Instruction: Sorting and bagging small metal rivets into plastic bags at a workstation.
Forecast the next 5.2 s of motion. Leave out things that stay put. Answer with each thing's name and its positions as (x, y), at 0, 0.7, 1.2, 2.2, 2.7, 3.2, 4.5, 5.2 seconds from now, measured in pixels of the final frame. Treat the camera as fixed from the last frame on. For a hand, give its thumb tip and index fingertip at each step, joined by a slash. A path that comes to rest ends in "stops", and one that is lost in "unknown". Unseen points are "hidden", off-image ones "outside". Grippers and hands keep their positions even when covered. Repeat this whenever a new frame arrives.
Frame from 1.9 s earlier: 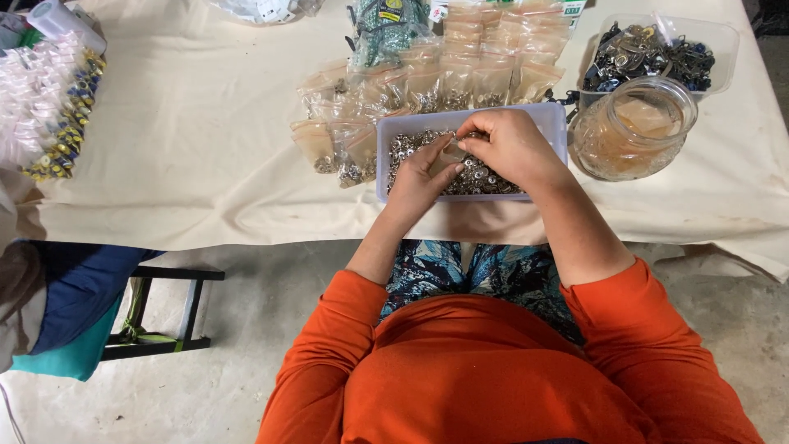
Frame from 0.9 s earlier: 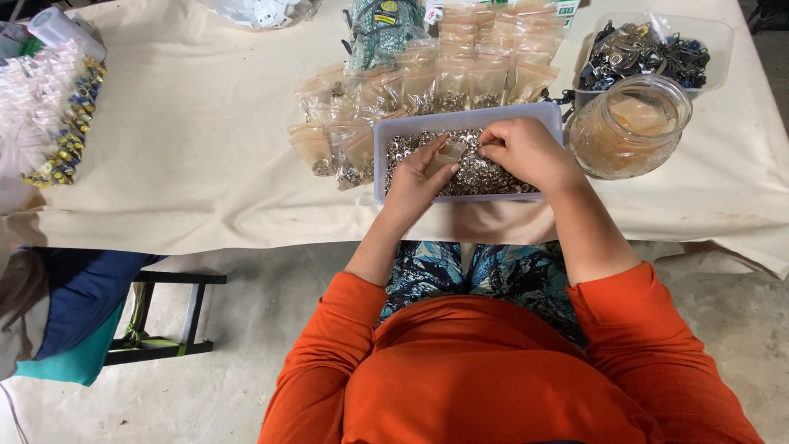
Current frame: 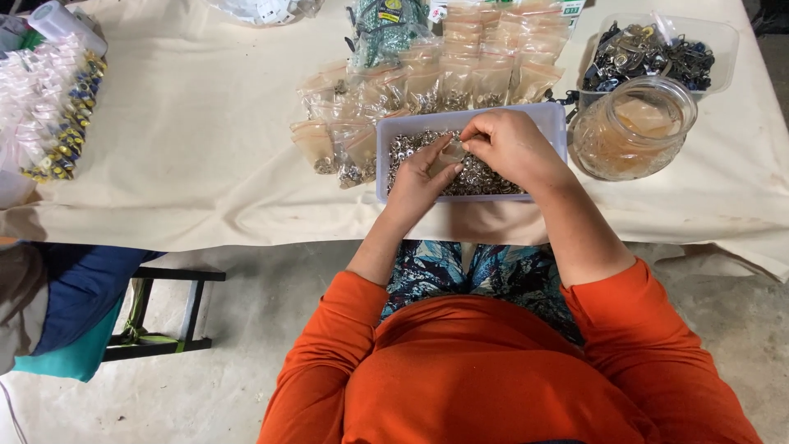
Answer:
right hand: (468, 147)/(465, 142) (465, 140)/(457, 135) (500, 187)/(502, 161) (468, 139)/(465, 133) (465, 142)/(459, 137) (466, 135)/(458, 128) (487, 181)/(483, 170) (472, 144)/(462, 138)

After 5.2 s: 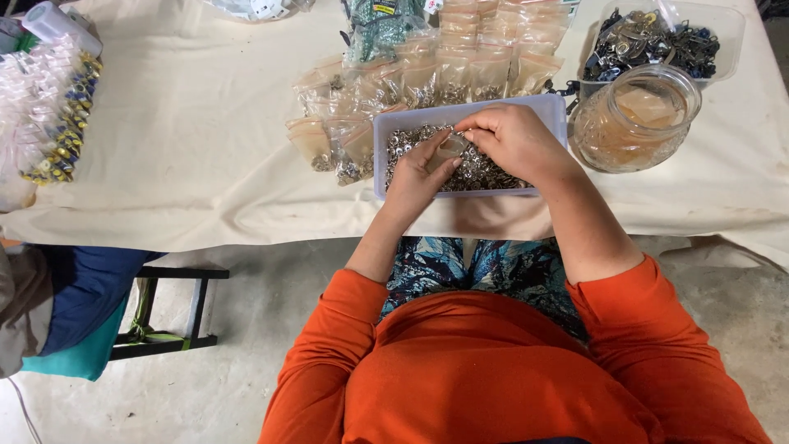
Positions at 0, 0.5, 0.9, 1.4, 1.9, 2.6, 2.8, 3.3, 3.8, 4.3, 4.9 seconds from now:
right hand: (471, 139)/(461, 132) (468, 130)/(457, 126) (464, 139)/(455, 135) (459, 135)/(450, 130) (451, 137)/(446, 136) (503, 173)/(499, 167) (492, 159)/(488, 158) (468, 140)/(460, 136) (456, 141)/(448, 135) (472, 184)/(459, 166) (483, 136)/(476, 133)

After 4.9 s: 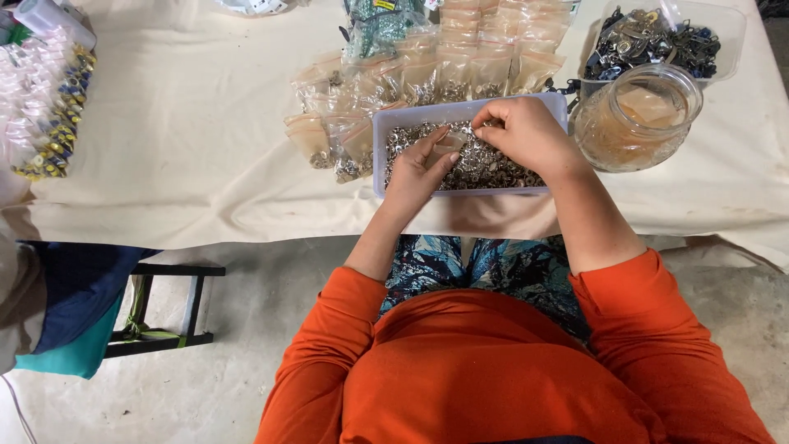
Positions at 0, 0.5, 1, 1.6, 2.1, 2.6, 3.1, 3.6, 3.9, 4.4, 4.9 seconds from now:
right hand: (484, 134)/(477, 130) (456, 132)/(448, 128) (458, 133)/(450, 129) (460, 139)/(451, 136) (462, 147)/(449, 140) (464, 143)/(453, 135) (473, 137)/(464, 134) (489, 156)/(486, 156) (479, 133)/(471, 130) (466, 129)/(458, 125) (460, 133)/(453, 129)

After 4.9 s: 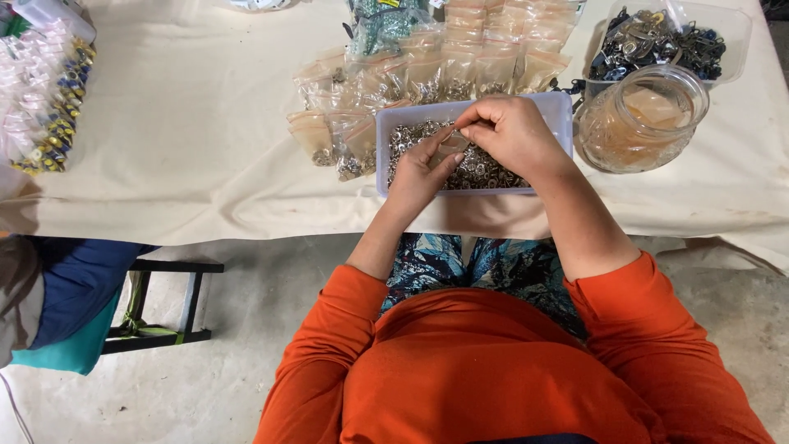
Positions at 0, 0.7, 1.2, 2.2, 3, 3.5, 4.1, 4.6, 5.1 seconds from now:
small tan zip bag of rivets: (450, 148) (451, 147) (469, 151) (407, 189) (309, 130) stops
small clear zip bag: hidden hidden hidden hidden hidden hidden hidden (664, 97) (486, 159)
empty tan zip bag: hidden hidden hidden hidden hidden hidden hidden (690, 83) (519, 162)
left hand: (463, 158)/(457, 124) (463, 158)/(456, 125) (456, 150)/(453, 99) (402, 195)/(410, 187) (299, 112)/(300, 102) (261, 130)/(265, 121) (326, 166)/(300, 134) (471, 188)/(464, 138) (474, 159)/(497, 160)
right hand: (466, 131)/(459, 128) (469, 134)/(460, 133) (482, 143)/(485, 137) (488, 221)/(479, 203) (519, 236)/(508, 227) (704, 93)/(695, 84) (654, 117)/(638, 128) (756, 54)/(741, 55) (519, 160)/(511, 156)

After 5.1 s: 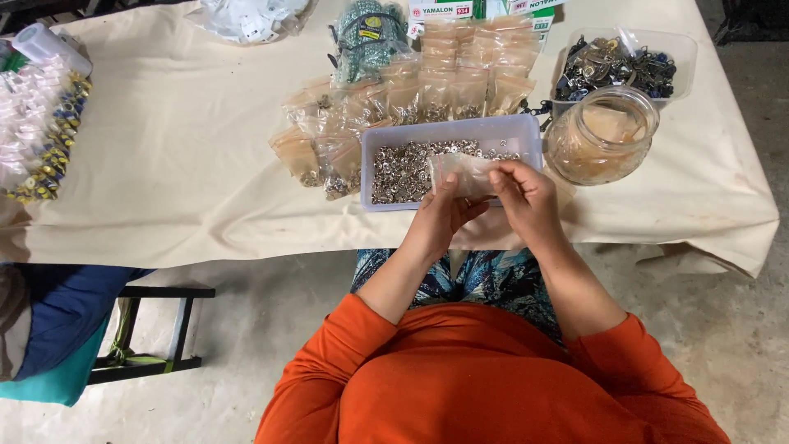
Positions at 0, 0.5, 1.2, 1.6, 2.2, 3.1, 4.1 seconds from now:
small clear zip bag: (464, 175) (425, 182) (426, 195) (442, 198) (449, 229) (454, 244) (418, 167)
empty tan zip bag: (493, 176) (533, 210) (604, 128) (613, 123) stops
left hand: (453, 175)/(475, 175) (421, 181)/(426, 166) (423, 189)/(425, 167) (459, 196)/(473, 198) (464, 234)/(465, 216) (465, 250)/(477, 216) (431, 186)/(418, 147)
right hand: (494, 174)/(486, 171) (519, 225)/(535, 176) (582, 129)/(609, 101) (543, 161)/(538, 150) (457, 219)/(454, 216) (473, 243)/(464, 234) (473, 187)/(470, 182)

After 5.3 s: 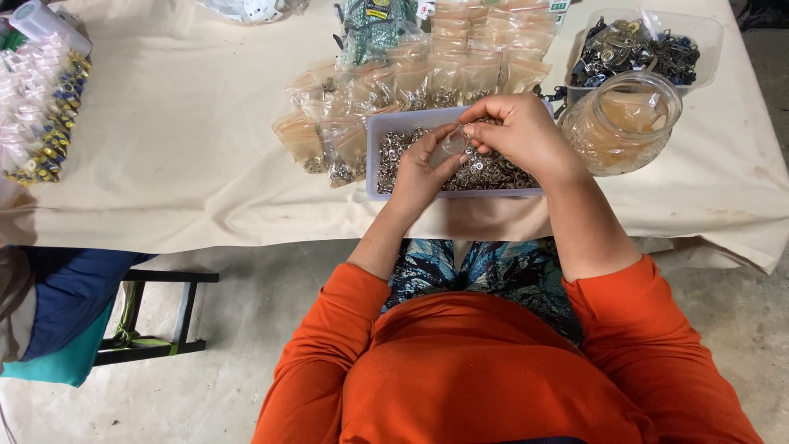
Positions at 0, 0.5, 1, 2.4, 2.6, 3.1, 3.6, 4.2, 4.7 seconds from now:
right hand: (470, 131)/(463, 121) (473, 129)/(462, 124) (473, 130)/(459, 128) (483, 135)/(475, 126) (473, 126)/(468, 114) (463, 125)/(452, 114) (461, 127)/(452, 123) (473, 187)/(469, 161) (476, 149)/(472, 149)

